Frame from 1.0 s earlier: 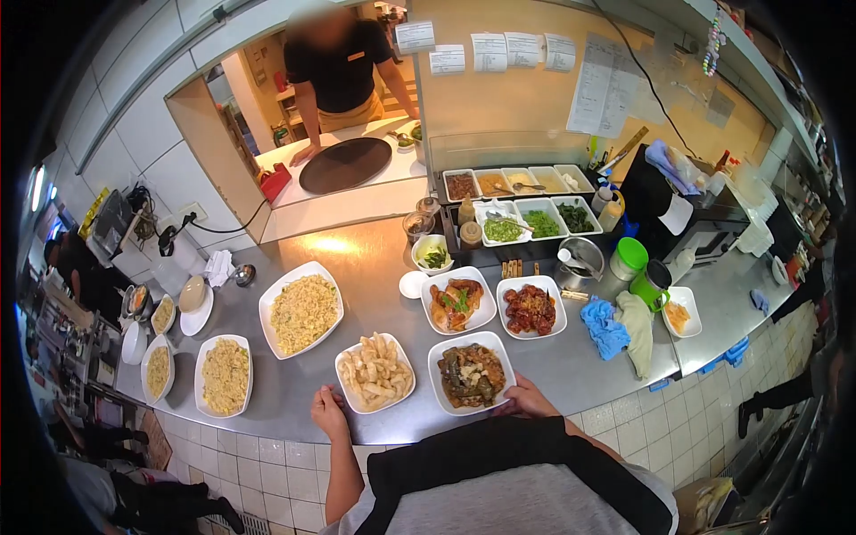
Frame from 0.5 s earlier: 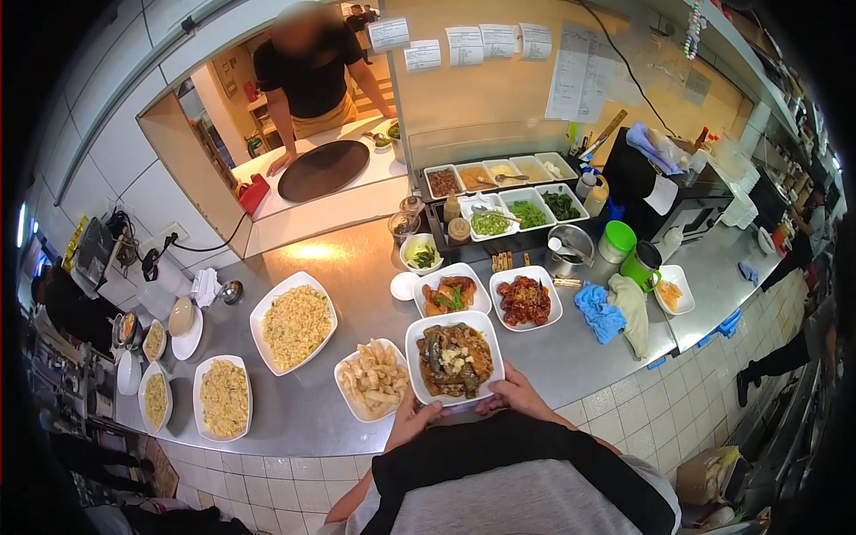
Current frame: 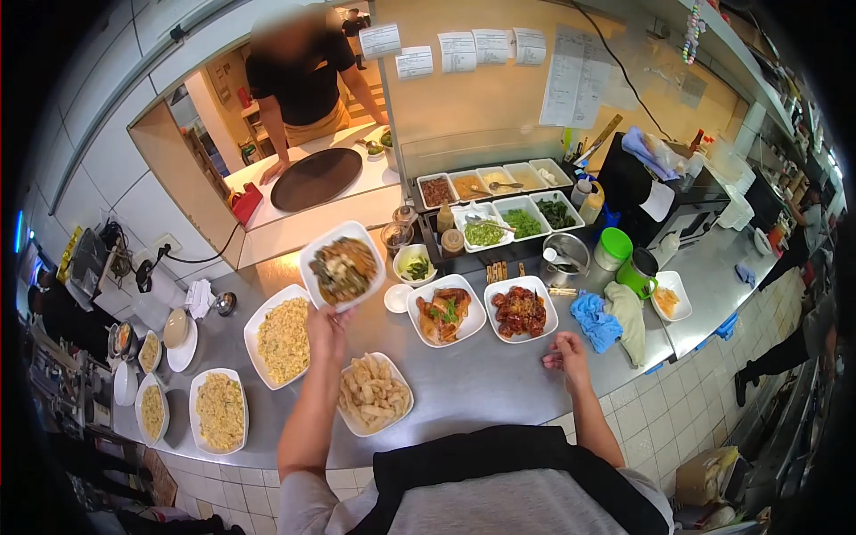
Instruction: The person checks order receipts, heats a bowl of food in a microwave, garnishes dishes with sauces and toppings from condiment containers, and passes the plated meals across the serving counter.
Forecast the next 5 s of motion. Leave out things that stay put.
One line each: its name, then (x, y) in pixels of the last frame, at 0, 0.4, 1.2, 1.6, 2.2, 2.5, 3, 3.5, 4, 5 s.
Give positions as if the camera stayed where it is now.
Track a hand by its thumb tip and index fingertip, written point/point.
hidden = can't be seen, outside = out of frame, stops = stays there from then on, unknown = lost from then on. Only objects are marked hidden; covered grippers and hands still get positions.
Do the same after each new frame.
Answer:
white bowl of dark eggplant stir-fry: (342, 267) (320, 258) (294, 236) stops
white bowl of red glazed meat: (519, 310) (520, 308) (517, 331) (365, 229) (352, 218) (341, 215) stops
left hand: (332, 308)/(330, 291) (323, 273)/(316, 266) (242, 321)/(234, 310) (295, 429)/(288, 423) (299, 425)/(297, 418) (301, 428)/(298, 421) (306, 423)/(293, 419) stops
right hand: (559, 338)/(556, 335) (551, 327)/(544, 323) (559, 340)/(552, 323) (395, 238)/(388, 241) (356, 229)/(358, 230) (354, 222)/(356, 226) (477, 100)/(477, 84) (489, 83)/(484, 65) (495, 83)/(484, 67) (483, 83)/(481, 76)

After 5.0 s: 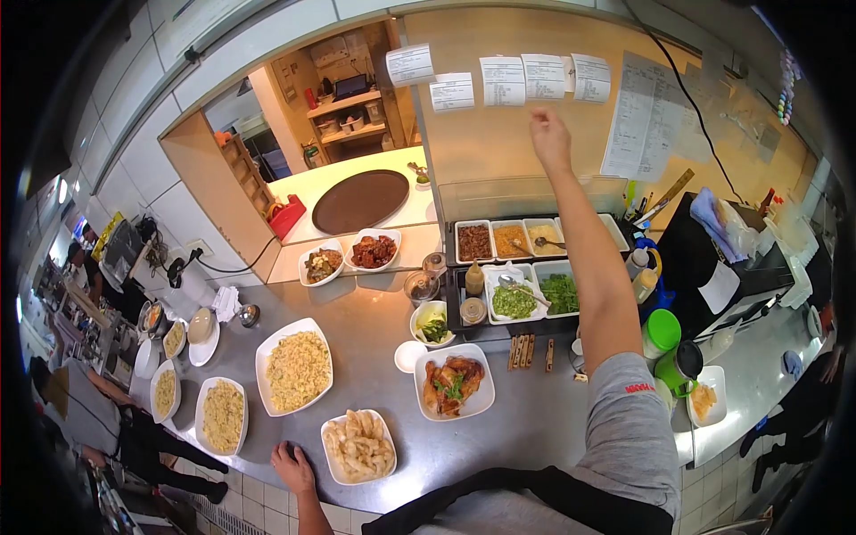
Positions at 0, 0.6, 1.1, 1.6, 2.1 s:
white bowl of pale fried pieces: (358, 445) (358, 445) (359, 445) (382, 440) (394, 438)
left hand: (296, 451)/(284, 444) (295, 452)/(285, 446) (322, 463)/(326, 450) (265, 432)/(268, 426) (229, 451)/(221, 446)
right hand: (532, 123)/(531, 113) (400, 481)/(397, 479) (402, 473)/(407, 451) (397, 478)/(405, 455) (394, 481)/(400, 461)

